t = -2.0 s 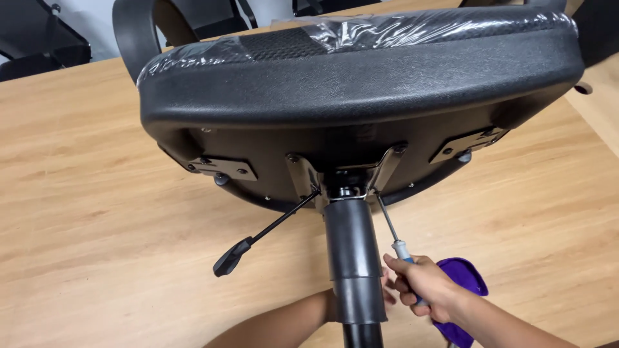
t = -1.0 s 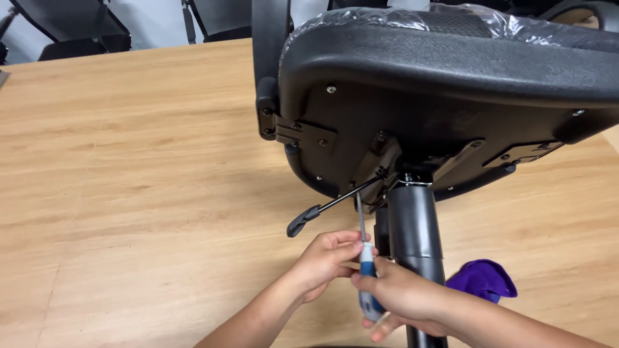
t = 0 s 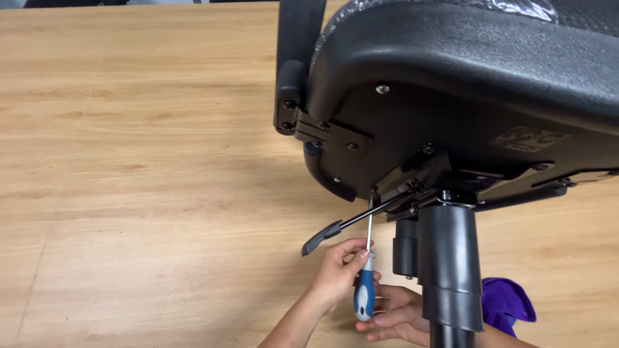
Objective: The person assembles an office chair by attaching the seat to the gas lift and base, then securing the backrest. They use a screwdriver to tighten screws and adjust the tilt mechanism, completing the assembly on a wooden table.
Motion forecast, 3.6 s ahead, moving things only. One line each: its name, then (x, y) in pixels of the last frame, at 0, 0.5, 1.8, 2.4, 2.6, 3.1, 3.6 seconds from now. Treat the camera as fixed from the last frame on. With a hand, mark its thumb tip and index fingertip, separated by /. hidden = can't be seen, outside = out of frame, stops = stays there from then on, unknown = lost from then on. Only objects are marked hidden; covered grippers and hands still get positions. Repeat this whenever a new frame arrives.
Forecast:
blue and grey screwdriver: (368, 259) (366, 259) (368, 259) (368, 258) (363, 255) (364, 254) (355, 250)
left hand: (366, 252)/(371, 245) (365, 251)/(371, 243) (366, 249)/(373, 242) (371, 251)/(371, 242) (373, 248)/(373, 249) (362, 244)/(374, 248) (342, 253)/(362, 252)
right hand: (379, 316)/(361, 295) (370, 304)/(358, 290) (375, 306)/(361, 287) (375, 302)/(362, 290) (371, 299)/(359, 289) (446, 282)/(436, 263) (611, 116)/(615, 108)

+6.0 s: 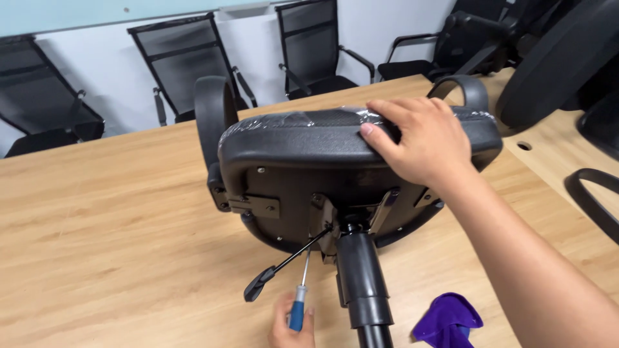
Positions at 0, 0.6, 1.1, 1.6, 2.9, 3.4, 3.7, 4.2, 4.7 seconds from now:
right hand: (365, 130)/(373, 105) (375, 127)/(382, 102) (375, 127)/(380, 104) (378, 126)/(382, 105) (371, 134)/(376, 110) stops

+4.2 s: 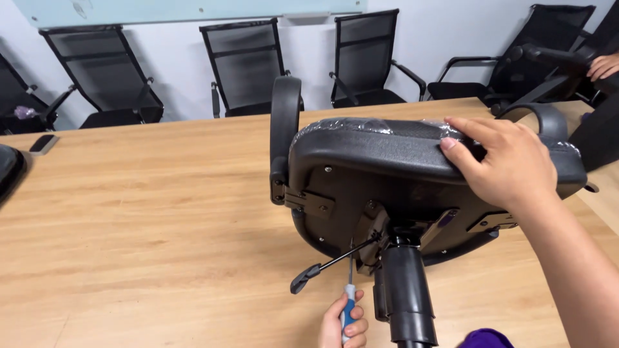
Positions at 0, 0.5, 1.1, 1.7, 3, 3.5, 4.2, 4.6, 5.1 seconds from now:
blue and grey screwdriver: (350, 291) (351, 297) (348, 299) (340, 293) (223, 329) (225, 324) stops
black office chair with plastic-wrapped seat: (411, 201) (404, 204) (401, 204) (399, 199) (395, 197) (371, 199) (359, 200) (361, 194) (358, 195)
left hand: (344, 294)/(358, 294) (343, 299)/(359, 301) (344, 299)/(358, 306) (344, 293)/(350, 308) (231, 339)/(221, 334) (276, 268)/(273, 251) (334, 239)/(333, 256) (275, 199)/(265, 201) (300, 182)/(269, 137)
right hand: (445, 143)/(450, 120) (441, 142)/(447, 121) (439, 141)/(444, 120) (435, 140)/(441, 121) (376, 255)/(402, 256) (355, 257)/(384, 250) (358, 237)/(359, 258) (359, 240)/(355, 260) (351, 234)/(353, 256)

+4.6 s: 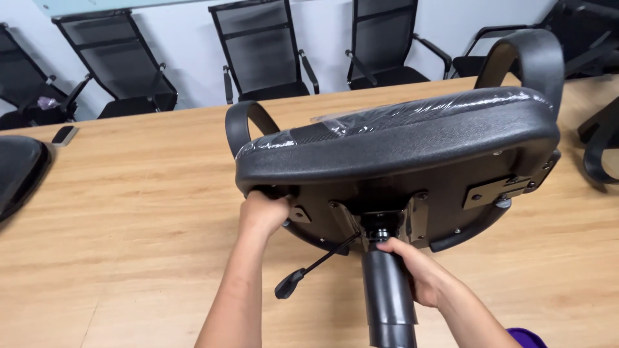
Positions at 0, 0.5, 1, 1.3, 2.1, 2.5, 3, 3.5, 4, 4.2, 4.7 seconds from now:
black office chair with plastic-wrapped seat: (384, 191) (381, 194) (385, 191) (385, 181) (349, 165) (362, 208) (332, 275) outside outside (196, 330) (122, 299)
left hand: (290, 196)/(279, 199) (317, 183)/(282, 134) (308, 178)/(320, 116) (320, 164)/(349, 99) (259, 240)/(372, 159) outside outside outside outside outside outside
right hand: (381, 241)/(376, 261) (372, 234)/(374, 257) (374, 238)/(373, 260) (371, 239)/(369, 258) (329, 188)/(326, 189) (366, 180)/(345, 181) (446, 223)/(404, 219) outside outside (468, 346)/(402, 323) (382, 312)/(337, 284)

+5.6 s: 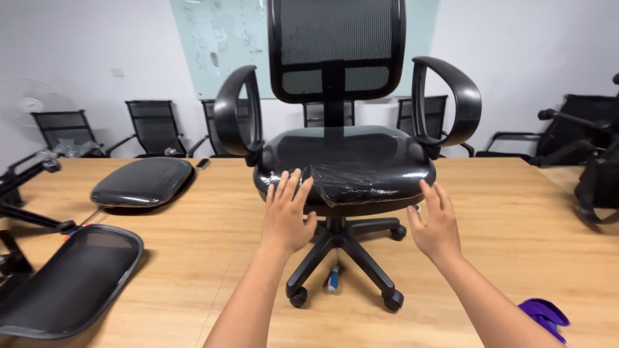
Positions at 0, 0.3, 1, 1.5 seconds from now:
left hand: (312, 213)/(310, 178) (323, 247)/(313, 212) (334, 283)/(322, 227) (328, 279)/(316, 221)
right hand: (410, 207)/(425, 180) (400, 248)/(402, 211) (416, 288)/(416, 243) (386, 276)/(388, 231)

